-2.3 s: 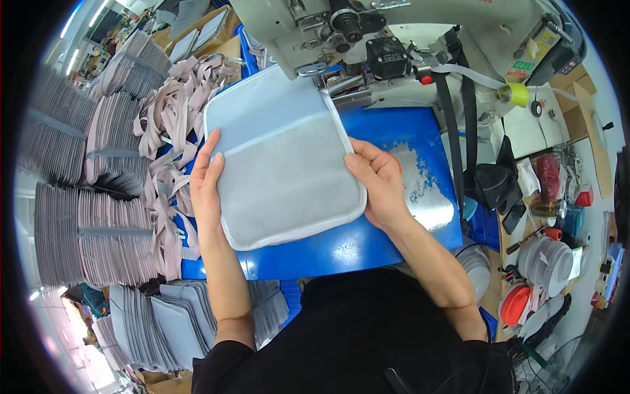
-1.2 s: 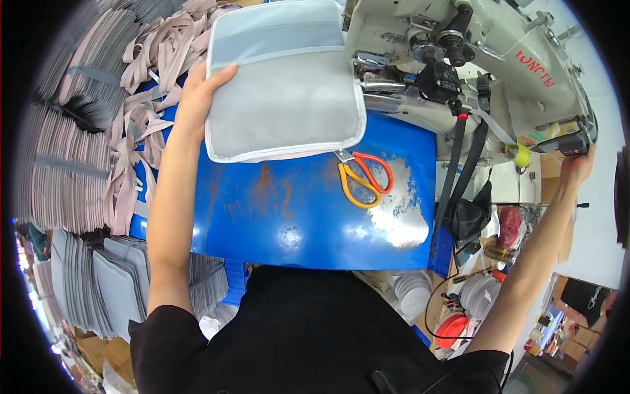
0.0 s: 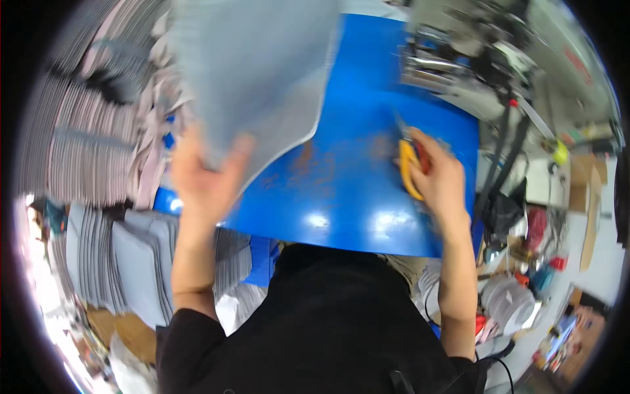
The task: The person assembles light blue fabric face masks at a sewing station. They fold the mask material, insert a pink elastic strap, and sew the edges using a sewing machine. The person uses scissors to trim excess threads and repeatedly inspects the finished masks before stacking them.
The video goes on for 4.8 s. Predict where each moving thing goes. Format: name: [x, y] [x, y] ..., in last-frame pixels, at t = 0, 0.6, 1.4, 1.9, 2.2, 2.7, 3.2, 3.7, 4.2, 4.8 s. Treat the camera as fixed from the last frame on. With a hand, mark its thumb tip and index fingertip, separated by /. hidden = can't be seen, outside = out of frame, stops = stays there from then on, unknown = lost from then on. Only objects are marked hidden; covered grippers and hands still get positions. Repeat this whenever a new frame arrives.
gray and pink mesh-pocket pouch half: [256, 74] [339, 168] [339, 168] [317, 116] [319, 126] [333, 145] [329, 149] [345, 118] hidden hidden
plain light blue fabric panel: hidden [146, 287] [306, 203] [321, 185] [327, 201] [328, 212] [321, 212] [314, 178] [333, 127] [341, 106]
red and yellow scissors: [411, 156] [440, 147] [451, 154] stops
left hand: [246, 145]/[245, 118] [151, 244]/[151, 235] [224, 141]/[232, 142] [270, 117]/[267, 118] [263, 141]/[260, 137] [272, 160]/[257, 157] [266, 152]/[254, 156] [309, 79]/[290, 81] [383, 29]/[384, 27] [386, 15]/[395, 1]
right hand: [411, 163]/[419, 133] [445, 153]/[449, 133] [325, 176]/[325, 160] [342, 134]/[346, 129] [365, 155]/[366, 147] [383, 183]/[398, 173] [380, 190]/[389, 175] [384, 172]/[390, 176] [406, 105]/[401, 115] [417, 83]/[409, 90]

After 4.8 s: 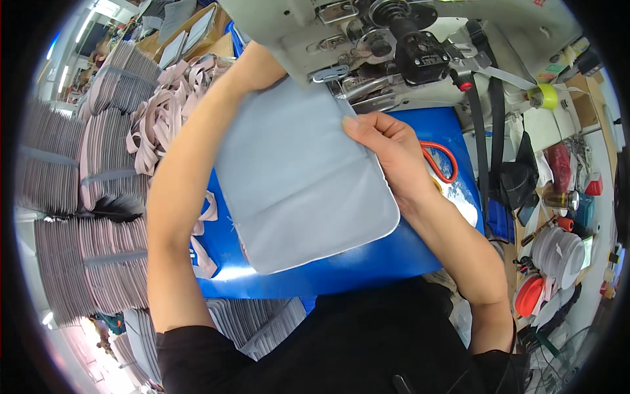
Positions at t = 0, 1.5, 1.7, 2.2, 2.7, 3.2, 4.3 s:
gray and pink mesh-pocket pouch half: hidden hidden hidden [294, 148] [312, 145] [324, 170] [344, 214]
plain light blue fabric panel: [300, 172] [268, 99] [286, 111] [246, 85] [260, 113] [265, 111] [263, 143]
left hand: [300, 55]/[301, 35] [330, 136]/[337, 127] [339, 167]/[347, 153] [282, 94]/[303, 99] [307, 180]/[303, 174] [319, 177]/[346, 147] [323, 164]/[336, 117]
right hand: [349, 123]/[348, 131] [343, 119]/[339, 119] [340, 109]/[338, 111] [344, 108]/[344, 113] [341, 108]/[338, 114] [337, 131]/[334, 122] [352, 159]/[347, 136]

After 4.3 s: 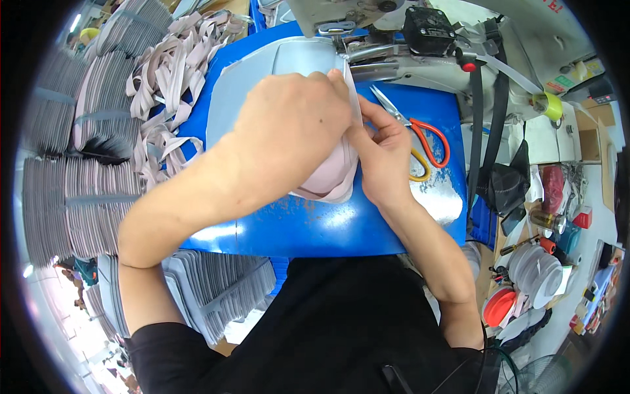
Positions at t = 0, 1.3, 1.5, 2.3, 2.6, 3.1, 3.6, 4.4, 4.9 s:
gray and pink mesh-pocket pouch half: [327, 172] [235, 66] [236, 65] [317, 101] [311, 99] [276, 137] [273, 155] [328, 142] [366, 135]
plain light blue fabric panel: [258, 89] [269, 67] [275, 70] [262, 98] [269, 101] [304, 58] [292, 46] [289, 134] [305, 144]
left hand: [314, 116]/[335, 73] [329, 103]/[340, 92] [330, 110]/[344, 100] [317, 147]/[329, 133] [331, 151]/[352, 133] [251, 75]/[316, 69] [278, 87]/[317, 67] [359, 121]/[353, 93] [358, 215]/[369, 206]
right hand: [344, 118]/[343, 97] [343, 86]/[337, 80] [340, 69]/[337, 67] [331, 92]/[334, 86] [329, 89]/[325, 83] [339, 91]/[334, 80] [340, 78]/[336, 73] [352, 132]/[350, 107] [371, 191]/[363, 176]

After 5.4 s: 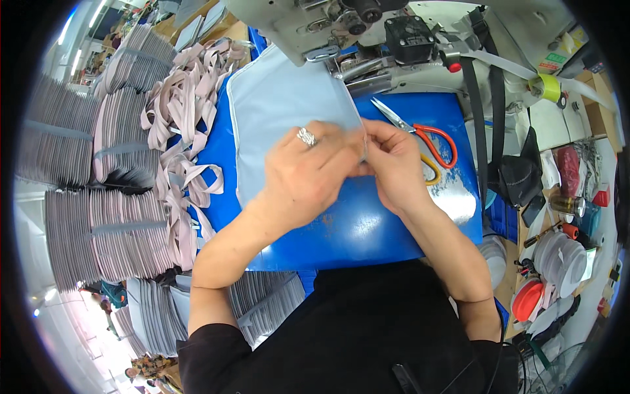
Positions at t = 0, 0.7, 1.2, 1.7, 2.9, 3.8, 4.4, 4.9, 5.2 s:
gray and pink mesh-pocket pouch half: [336, 143] [296, 139] [293, 146] [319, 118] [237, 221] [314, 127] [295, 130] [246, 209] [293, 224]
plain light blue fabric panel: [287, 113] [278, 83] [283, 85] [218, 83] [270, 135] [263, 92] [255, 70] [214, 106] [236, 136]
left hand: [348, 163]/[356, 149] [260, 132]/[305, 97] [259, 128]/[304, 109] [284, 122]/[306, 93] [340, 159]/[356, 144] [294, 124]/[326, 90] [293, 106]/[321, 88] [310, 109]/[306, 99] [327, 114]/[323, 98]
right hand: [356, 136]/[344, 127] [328, 94]/[338, 89] [344, 116]/[340, 99] [336, 97]/[337, 94] [359, 148]/[349, 137] [328, 100]/[335, 92] [336, 98]/[337, 92] stops

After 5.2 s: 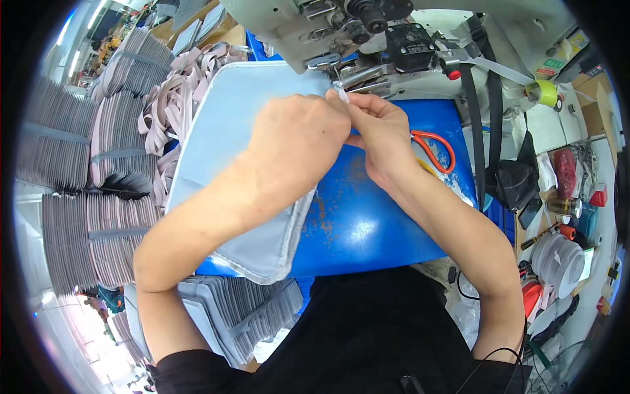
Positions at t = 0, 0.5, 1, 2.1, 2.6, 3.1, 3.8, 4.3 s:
gray and pink mesh-pocket pouch half: [293, 231] [347, 115] hidden hidden [304, 213] [303, 169] [291, 196] [298, 203]
plain light blue fabric panel: [236, 143] [324, 175] [311, 166] [301, 160] [288, 137] [275, 107] [260, 149] [266, 155]
red and yellow scissors: [431, 151] [431, 151] [431, 151] [431, 151] [431, 151] [431, 151] [431, 151] [414, 162]
left hand: [328, 122]/[324, 105] [331, 132]/[321, 102] [246, 175]/[242, 155] [255, 190]/[242, 167] [239, 160]/[229, 139] [228, 128]/[225, 111] [238, 183]/[228, 167] [244, 188]/[234, 171]
right hand: [337, 102]/[338, 100] [353, 134]/[353, 119] [357, 119]/[341, 110] [369, 177]/[367, 153] [364, 130]/[346, 113] unknown

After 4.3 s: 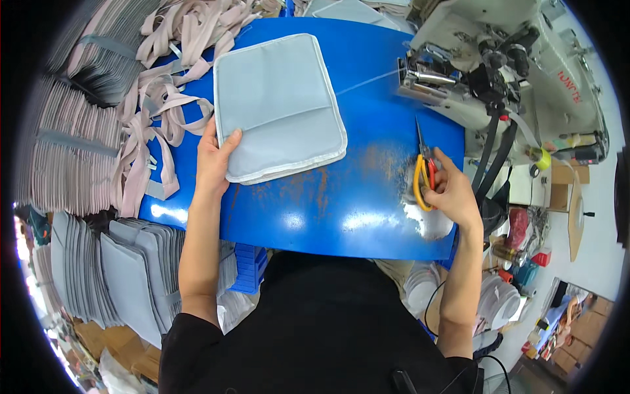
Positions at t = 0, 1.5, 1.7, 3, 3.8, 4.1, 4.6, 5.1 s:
red and yellow scissors: [424, 169] [402, 156] [400, 161] [410, 162] stops
pink zipper strap: hidden [122, 173] [90, 149] [300, 126] [357, 125] [342, 128] [332, 133] [336, 135]
light blue panel with mesh pocket: hidden hidden hidden [109, 65] [319, 205] [313, 198] [307, 203] [304, 204]
left hand: [242, 131]/[232, 110] [116, 187]/[114, 189] [79, 133]/[86, 128] [96, 166]/[107, 125] [333, 150]/[329, 136] [302, 126]/[289, 118] [282, 142]/[280, 126] [285, 145]/[276, 128]
right hand: [425, 190]/[433, 155] [410, 169]/[419, 143] [409, 166]/[419, 142] [283, 167]/[280, 138] [355, 186]/[360, 179] [357, 193]/[364, 187] [353, 197]/[353, 168] [350, 199]/[351, 193]

